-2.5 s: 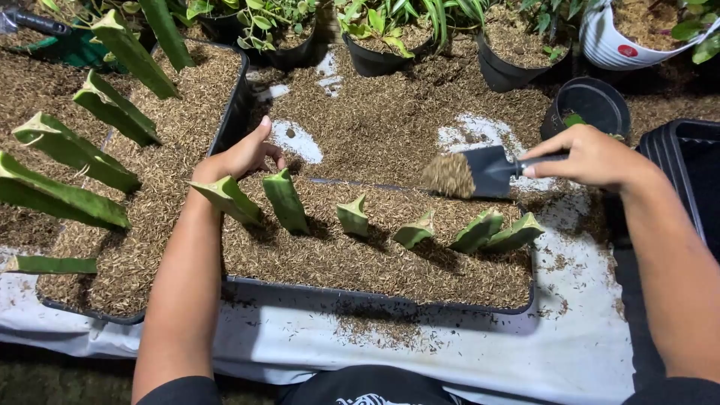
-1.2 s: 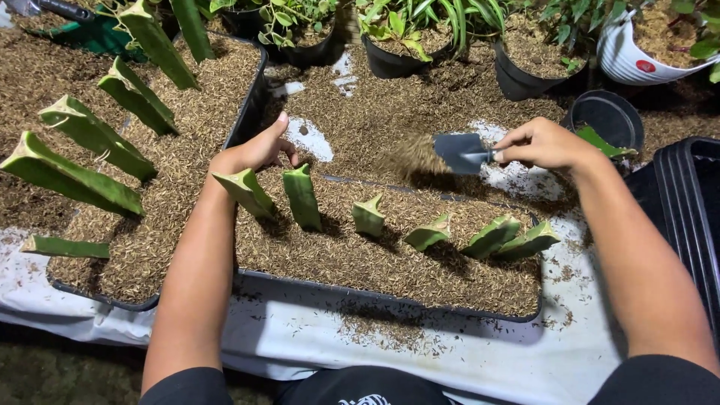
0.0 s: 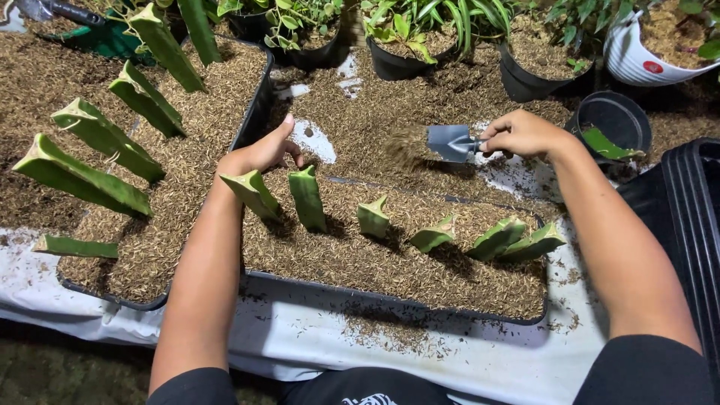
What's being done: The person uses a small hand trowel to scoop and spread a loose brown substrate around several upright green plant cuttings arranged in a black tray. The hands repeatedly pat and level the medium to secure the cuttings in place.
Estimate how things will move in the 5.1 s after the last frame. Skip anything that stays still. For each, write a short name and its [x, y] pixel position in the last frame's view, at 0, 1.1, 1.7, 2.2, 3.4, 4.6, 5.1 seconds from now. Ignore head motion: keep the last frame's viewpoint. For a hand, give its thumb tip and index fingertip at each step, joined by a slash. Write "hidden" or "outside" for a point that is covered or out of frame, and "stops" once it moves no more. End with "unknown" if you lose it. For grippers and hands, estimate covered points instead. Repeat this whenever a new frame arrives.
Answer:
small black hand trowel: [461, 144] [460, 144] [409, 161] [387, 144] [384, 149] [441, 194] [438, 202]
black planter tray with short green cuttings: [394, 247] [393, 247] [411, 252] stops
left hand: [288, 113]/[301, 164] [290, 109]/[308, 164] [300, 121]/[311, 135] [299, 121]/[315, 146] [307, 121]/[315, 176] [307, 119]/[317, 173] [307, 120]/[318, 171]
right hand: [487, 150]/[483, 146] [481, 150]/[482, 147] [444, 160]/[441, 158] [431, 152]/[421, 145] [404, 142]/[411, 140] [448, 173]/[443, 167] [447, 178]/[442, 170]

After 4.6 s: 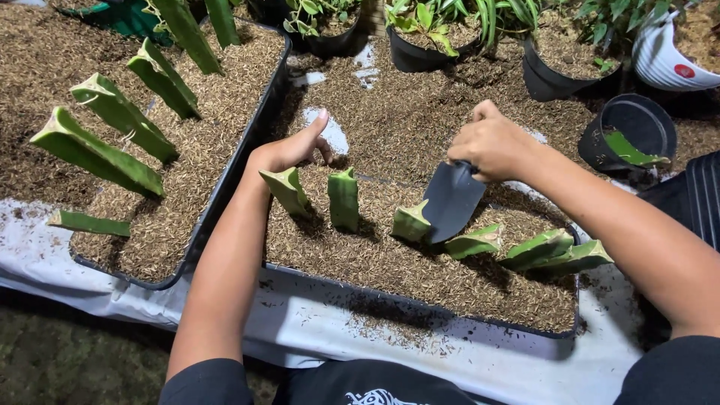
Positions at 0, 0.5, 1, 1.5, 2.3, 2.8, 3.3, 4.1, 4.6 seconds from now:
small black hand trowel: [456, 191] [451, 200] [500, 210] [515, 193] [527, 228] [600, 192] [584, 154] [495, 129] [633, 219]
black planter tray with short green cuttings: [421, 250] [420, 250] [417, 249] [419, 249] [418, 247] [421, 246] [412, 224] stops
left hand: [325, 108]/[331, 163] [325, 109]/[332, 162] [322, 109]/[326, 129] [327, 110]/[331, 161] [330, 114]/[337, 143] [327, 110]/[332, 166] [313, 87]/[318, 140] [314, 87]/[322, 147] [322, 94]/[322, 137]
right hand: [464, 170]/[459, 163] [462, 176]/[458, 167] [503, 188]/[502, 181] [533, 183]/[520, 174] [596, 260]/[550, 229] [580, 226]/[580, 238] [560, 195]/[558, 199] [506, 153]/[506, 142] [669, 262]/[664, 249]

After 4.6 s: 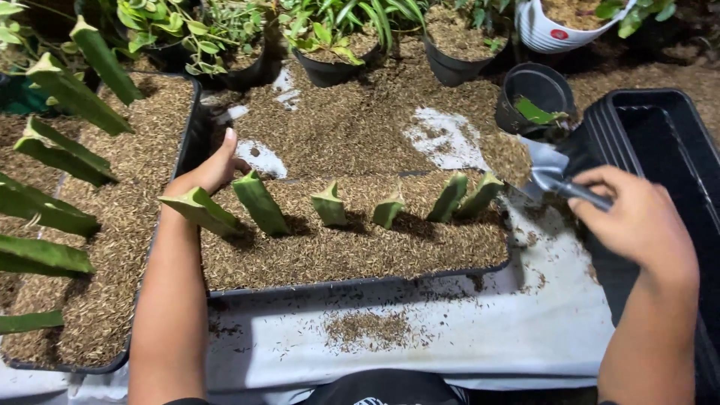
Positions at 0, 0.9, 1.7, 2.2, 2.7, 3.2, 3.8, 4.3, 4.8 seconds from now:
small black hand trowel: [542, 174] [518, 236] [527, 186] [439, 109] [446, 132] [581, 216] [508, 251] [491, 258] [423, 261]
right hand: [579, 205]/[573, 194] [535, 277]/[534, 252] [547, 233]/[555, 203] [455, 124]/[455, 104] [468, 147]/[460, 132] [606, 243]/[603, 227] [553, 266]/[540, 250] [528, 264]/[515, 255] [462, 269]/[449, 264]

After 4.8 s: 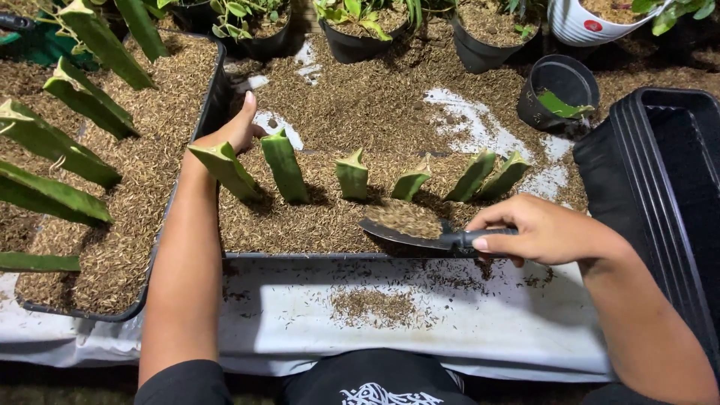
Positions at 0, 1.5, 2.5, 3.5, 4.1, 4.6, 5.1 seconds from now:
small black hand trowel: [436, 236] [500, 232] [413, 233] [478, 101] [428, 104] [575, 121] [605, 236]
black planter tray with short green cuttings: [371, 206] [373, 206] [367, 205] [370, 201] [375, 199] [376, 201] [397, 209]
left hand: [252, 90]/[267, 136] [254, 92]/[266, 136] [250, 91]/[267, 138] [250, 90]/[252, 97] [246, 84]/[273, 149] [246, 88]/[251, 96] [269, 93]/[288, 153]
right hand: [476, 245]/[462, 241] [538, 249]/[530, 229] [455, 247]/[443, 227] [498, 113]/[500, 103] [449, 102]/[447, 91] [610, 147]/[605, 134] [662, 264]/[639, 242]

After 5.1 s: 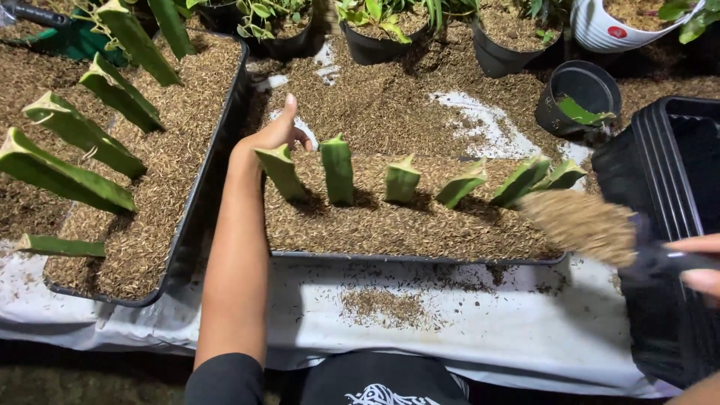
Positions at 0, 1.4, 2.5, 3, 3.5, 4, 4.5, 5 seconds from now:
small black hand trowel: [624, 245] [459, 238] [423, 234] [392, 235] [321, 246] [312, 239] [345, 246] [373, 244]
black planter tray with short green cuttings: [414, 209] [430, 212] [422, 210] stops
left hand: [293, 92]/[308, 151] [302, 97]/[313, 156] [299, 115]/[288, 137] [262, 138]/[278, 142] [288, 211]/[278, 191] [291, 218]/[284, 212] [329, 291]/[307, 235] [345, 241]/[356, 223]
right hand: [685, 276]/[660, 253] [504, 243]/[488, 238] [465, 259]/[457, 238] [437, 261]/[425, 236] [364, 281]/[347, 254] [347, 276]/[336, 247] [391, 284]/[375, 256] [408, 285]/[396, 253]

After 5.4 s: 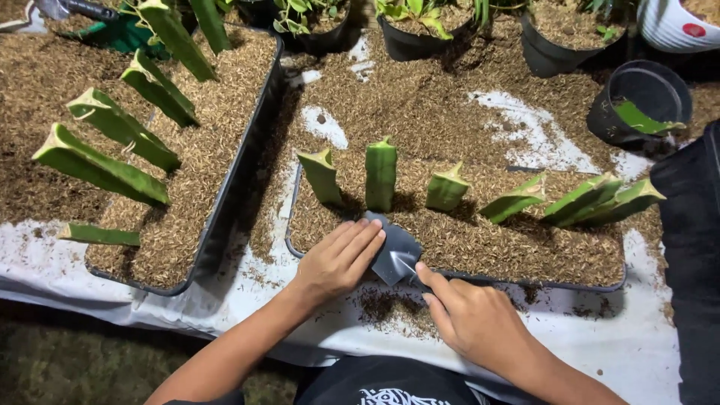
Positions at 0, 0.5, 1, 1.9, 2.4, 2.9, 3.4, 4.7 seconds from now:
small black hand trowel: [396, 253] [452, 263] [456, 255] [546, 279] [531, 263] [526, 265] [488, 262] [596, 266]
left hand: [373, 249]/[383, 235] [409, 260]/[429, 240] [414, 252]/[432, 238] [439, 278]/[460, 249] [476, 264]/[495, 247] [471, 268]/[492, 251] [421, 272]/[437, 262] [517, 271]/[546, 252]
right hand: [429, 301]/[419, 265] [491, 305]/[482, 272] [495, 299]/[487, 266] [597, 320]/[588, 294] [562, 283]/[576, 278] [553, 288]/[565, 276] [517, 277]/[528, 264] [653, 289]/[654, 285]

